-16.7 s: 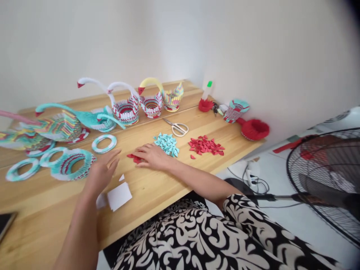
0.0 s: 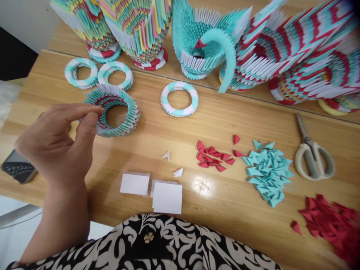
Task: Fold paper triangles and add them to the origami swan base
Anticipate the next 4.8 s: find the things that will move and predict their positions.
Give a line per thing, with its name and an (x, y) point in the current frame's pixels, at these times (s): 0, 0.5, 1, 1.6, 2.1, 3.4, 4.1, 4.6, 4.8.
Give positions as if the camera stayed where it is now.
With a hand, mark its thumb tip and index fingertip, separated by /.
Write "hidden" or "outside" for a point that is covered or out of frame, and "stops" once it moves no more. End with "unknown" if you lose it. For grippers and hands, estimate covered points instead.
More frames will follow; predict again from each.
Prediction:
teal, red and white origami swan base: (111, 111) (111, 111) (111, 111) (111, 111) (111, 111) (193, 150) (213, 155) (218, 192) (187, 134)

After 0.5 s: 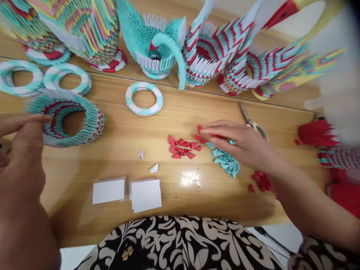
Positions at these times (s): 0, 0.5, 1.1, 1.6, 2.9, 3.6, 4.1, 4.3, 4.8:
teal, red and white origami swan base: (66, 118) (66, 118) (66, 118) (66, 118) (161, 143) (179, 144) (188, 175) (149, 128) (126, 122)
right hand: (217, 139)/(204, 134) (218, 148)/(211, 144) (188, 126)/(173, 121) (214, 144)/(196, 139) (216, 211)/(198, 134) (236, 185)/(218, 133) (253, 206)/(222, 146) (260, 152)/(242, 120) (208, 143)/(202, 135)

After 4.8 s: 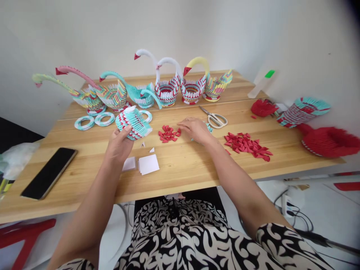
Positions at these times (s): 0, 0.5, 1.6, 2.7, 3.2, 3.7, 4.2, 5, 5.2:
teal, red and white origami swan base: (133, 122) (136, 125) (135, 125) (135, 125) (136, 126) (137, 127) (141, 127) (151, 131) (151, 130)
single red paper triangle: hidden hidden (178, 126) (179, 121) (182, 117) (179, 120) (172, 126) (167, 132) (166, 131)
left hand: (134, 125)/(133, 115) (136, 127)/(134, 115) (135, 126)/(135, 116) (135, 126)/(134, 117) (136, 126)/(136, 117) (139, 128)/(137, 118) (143, 130)/(143, 129) (155, 143)/(152, 138) (156, 143)/(152, 138)
right hand: (181, 128)/(177, 126) (180, 132)/(178, 129) (174, 128)/(174, 127) (180, 119)/(179, 123) (182, 115)/(182, 117) (177, 123)/(177, 116) (174, 128)/(170, 127) (168, 132)/(170, 132) (168, 132)/(169, 132)

